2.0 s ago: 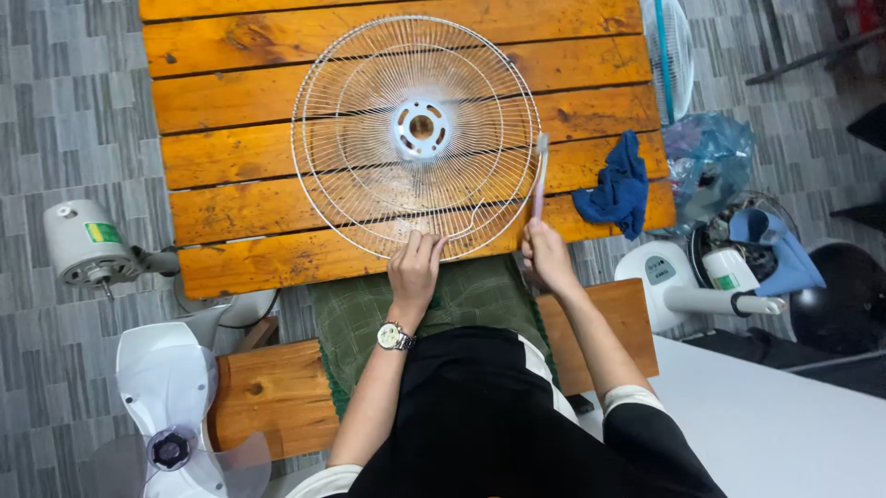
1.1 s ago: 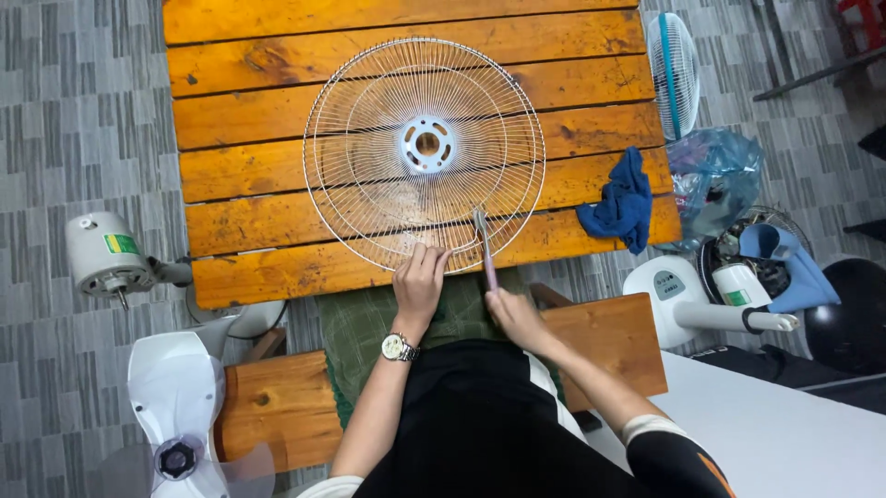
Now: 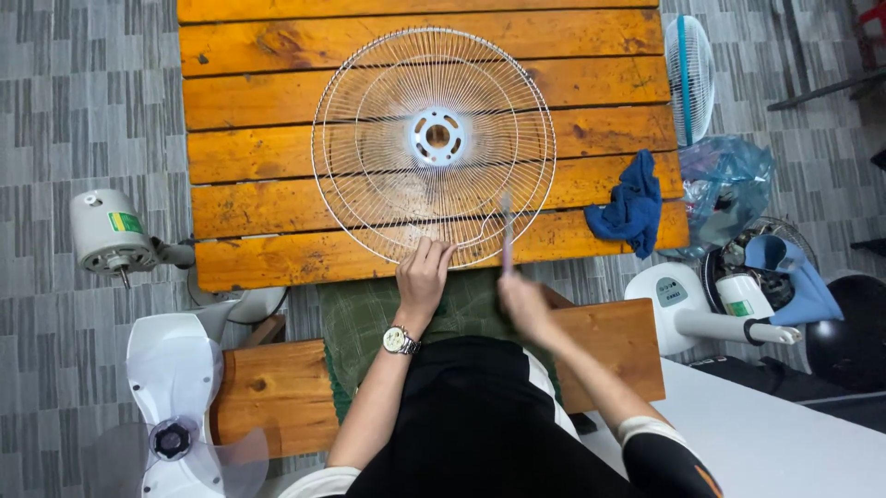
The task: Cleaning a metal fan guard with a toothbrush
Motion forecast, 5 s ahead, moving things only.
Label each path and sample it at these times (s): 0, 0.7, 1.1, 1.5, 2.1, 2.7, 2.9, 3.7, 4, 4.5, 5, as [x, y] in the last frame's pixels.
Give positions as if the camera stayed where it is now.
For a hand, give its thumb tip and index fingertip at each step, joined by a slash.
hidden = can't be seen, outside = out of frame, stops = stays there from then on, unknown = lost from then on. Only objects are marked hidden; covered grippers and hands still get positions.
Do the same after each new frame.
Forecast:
white wire fan guard: [438, 138] [437, 139] [437, 138] [434, 137] [439, 139] [436, 139] [436, 142] [435, 143] [434, 141] [434, 141] [419, 141]
pink and white toothbrush: [507, 242] [490, 257] [518, 224] [497, 253] [524, 234] [519, 244] [515, 238] [507, 234] [521, 262] [520, 257] [514, 269]
left hand: [457, 246]/[449, 251] [456, 247]/[449, 252] [456, 246]/[447, 251] [455, 246]/[447, 251] [456, 247]/[448, 252] [455, 247]/[447, 252] [455, 247]/[449, 252] [454, 248]/[447, 252] [455, 247]/[447, 252] [454, 247]/[445, 252] [424, 250]/[416, 250]
right hand: [506, 294]/[505, 290] [499, 299]/[502, 302] [518, 265]/[524, 271] [496, 304]/[507, 311] [533, 277]/[528, 284] [523, 285]/[532, 288] [520, 276]/[536, 285] [520, 269]/[540, 276] [535, 296]/[554, 305] [534, 288]/[552, 297] [532, 303]/[550, 311]

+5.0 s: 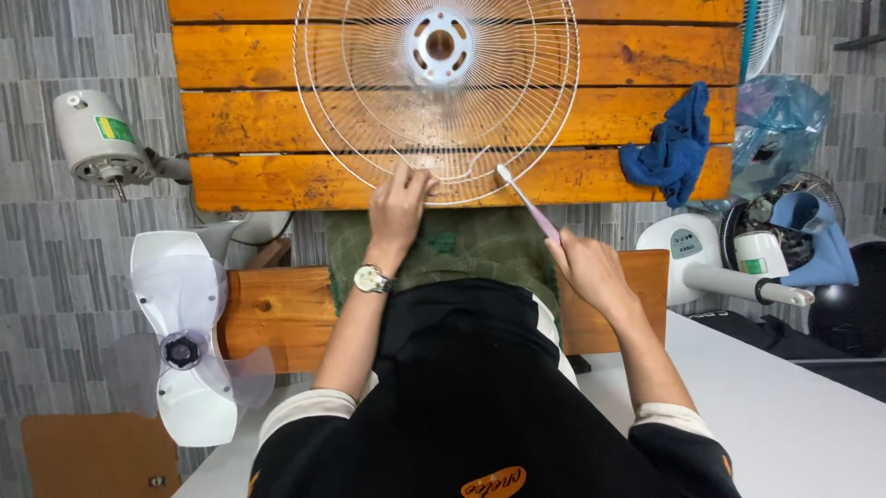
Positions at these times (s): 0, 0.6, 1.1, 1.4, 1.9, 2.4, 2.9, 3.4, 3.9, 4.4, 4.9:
white wire fan guard: [439, 48] [412, 38] [410, 39] [405, 46] [435, 29] [432, 24] [429, 26] [422, 21] [422, 15] [425, 10] [460, 6]
pink and white toothbrush: [532, 208] [477, 126] [498, 135] [488, 113] [527, 164] [504, 95] [532, 135] [492, 76] [508, 163] [528, 24] [530, 55]
left hand: [436, 179]/[428, 179] [438, 168]/[428, 172] [436, 167]/[427, 173] [424, 175]/[415, 180] [415, 157]/[404, 158] [409, 151]/[399, 157] [392, 150]/[384, 152] [382, 142]/[379, 143] [378, 132]/[374, 136] [372, 129]/[371, 125] [365, 85]/[362, 87]
right hand: [548, 245]/[565, 254] [495, 171]/[478, 139] [523, 188]/[505, 151] [513, 151]/[490, 121] [545, 208]/[530, 175] [521, 132]/[513, 100] [557, 175]/[543, 141] [521, 112]/[503, 79] [532, 196]/[514, 173] [556, 60]/[533, 25] [553, 98]/[536, 60]

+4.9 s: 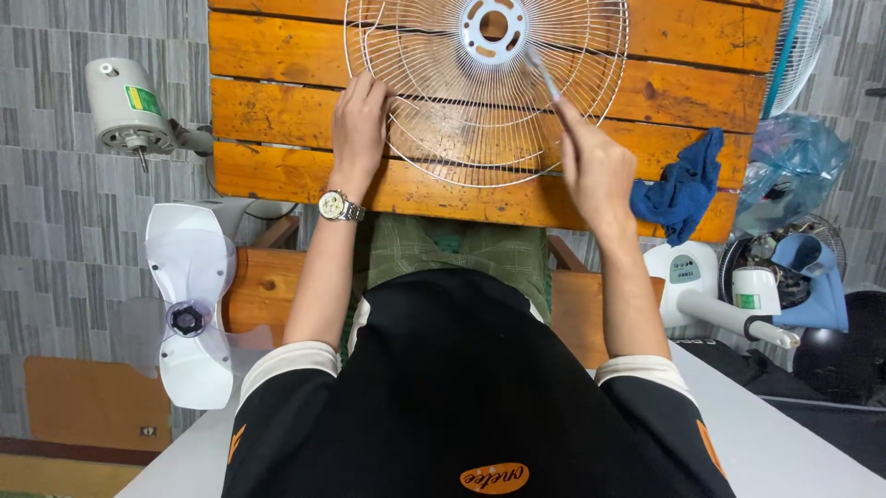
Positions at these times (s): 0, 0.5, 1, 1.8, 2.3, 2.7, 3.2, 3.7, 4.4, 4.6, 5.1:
white wire fan guard: [493, 30] [491, 32] [492, 28] [489, 27] [490, 39] [489, 40] [508, 46] [507, 38] stops
pink and white toothbrush: [554, 91] [510, 154] [509, 103] [500, 106] [518, 149] [533, 111] [532, 179] [512, 101] [525, 132] [514, 109] [526, 156]
left hand: [391, 95]/[388, 96] [393, 95]/[391, 91] [394, 94]/[391, 91] [391, 90]/[388, 92] [394, 91]/[391, 89] [391, 89]/[389, 87] [381, 59]/[383, 64] [481, 179]/[468, 173] [478, 183]/[450, 176] stops
right hand: [570, 134]/[559, 98] [515, 191]/[515, 162] [517, 137]/[513, 108] [513, 140]/[502, 106] [535, 189]/[527, 163] [542, 151]/[539, 117] [533, 225]/[539, 192] [522, 144]/[518, 109] [534, 179]/[529, 146] [521, 155]/[518, 122] [534, 205]/[526, 173]

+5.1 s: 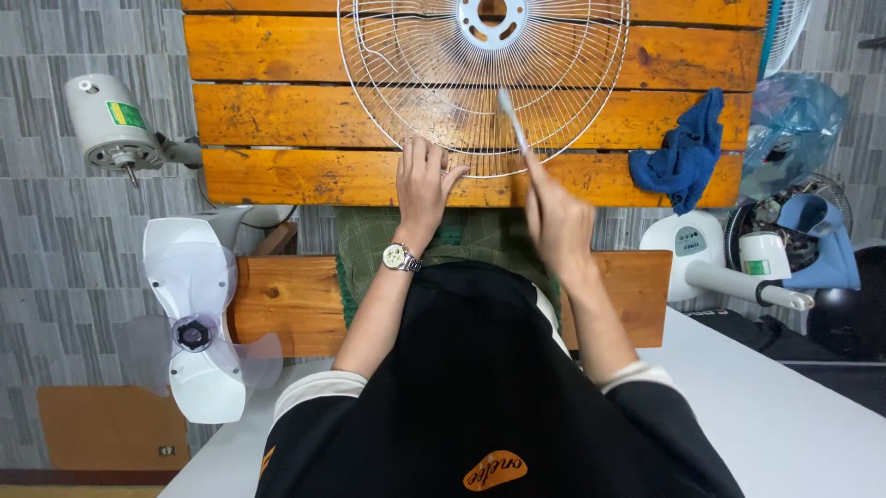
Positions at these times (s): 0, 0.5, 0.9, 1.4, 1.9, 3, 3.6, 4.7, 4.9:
pink and white toothbrush: [521, 137] [520, 172] [560, 91] [555, 129] [506, 82] [491, 176] [515, 121] [542, 122] [560, 95]
left hand: [472, 170]/[442, 168] [470, 169]/[441, 166] [461, 166]/[438, 169] [434, 157]/[403, 148] [459, 162]/[439, 156] [459, 165]/[428, 162] stops
right hand: [532, 186]/[521, 154] [530, 220]/[521, 184] [567, 140]/[561, 100] [556, 179]/[554, 140] [513, 130]/[514, 92] [510, 226]/[496, 192] [524, 167]/[517, 132] [549, 176]/[546, 137] [567, 141]/[565, 105]

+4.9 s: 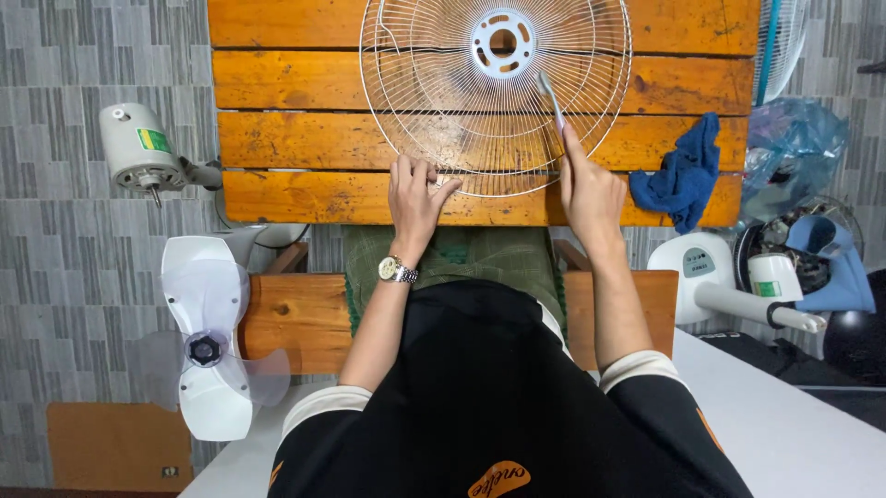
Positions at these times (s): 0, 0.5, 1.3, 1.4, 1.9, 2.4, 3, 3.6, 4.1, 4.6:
pink and white toothbrush: [559, 118] [549, 150] [495, 200] [500, 198] [509, 157] [524, 119] [550, 167] [558, 146] [529, 126] [537, 161]
left hand: [462, 185]/[431, 182] [430, 175]/[398, 168] [458, 188]/[426, 182] [458, 187]/[426, 181] [457, 189]/[423, 181] [457, 189]/[423, 182] [457, 188]/[421, 182] [434, 172]/[399, 165] [467, 189]/[437, 181] [466, 188]/[438, 183]
right hand: [567, 160]/[564, 127] [552, 198]/[548, 163] [508, 245]/[498, 209] [515, 240]/[501, 206] [517, 207]/[511, 171] [536, 167]/[528, 128] [556, 216]/[550, 179] [560, 196]/[558, 158] [536, 174]/[534, 139] [545, 210]/[536, 175]

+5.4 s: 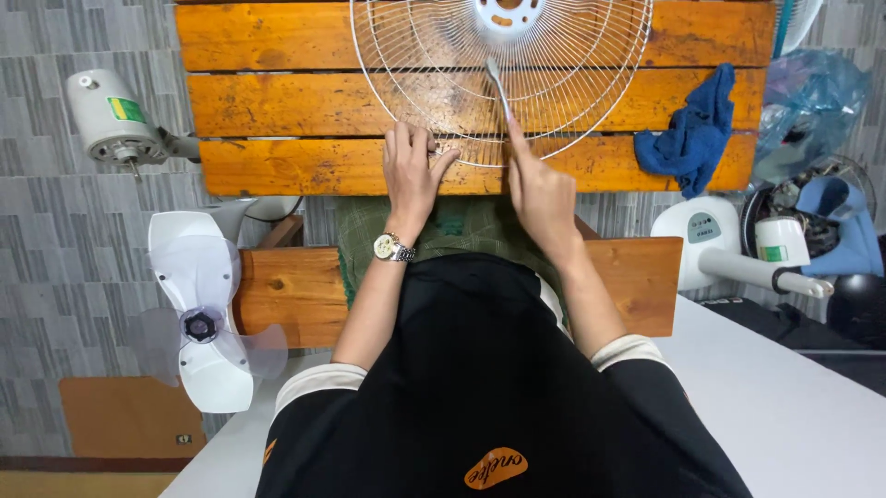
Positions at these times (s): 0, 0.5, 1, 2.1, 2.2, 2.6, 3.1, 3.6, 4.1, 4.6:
pink and white toothbrush: [505, 107] [540, 135] [552, 104] [562, 114] [545, 82] [564, 169] [537, 142] [544, 87] [573, 157] [556, 152]
left hand: [460, 156]/[429, 152] [436, 192]/[414, 189] [409, 234]/[422, 234] [453, 230]/[469, 227] [449, 229]/[467, 225] [454, 229]/[460, 217] [469, 235]/[476, 226] [459, 234]/[463, 221] [464, 228]/[467, 214] [452, 236]/[453, 223]
right hand: [514, 160]/[509, 123] [546, 194]/[542, 156] [549, 167]/[547, 122] [574, 174]/[566, 131] [552, 142]/[548, 97] [585, 222]/[573, 185] [557, 199]/[543, 163] [555, 142]/[546, 99] [593, 206]/[580, 164] [569, 214]/[561, 174]

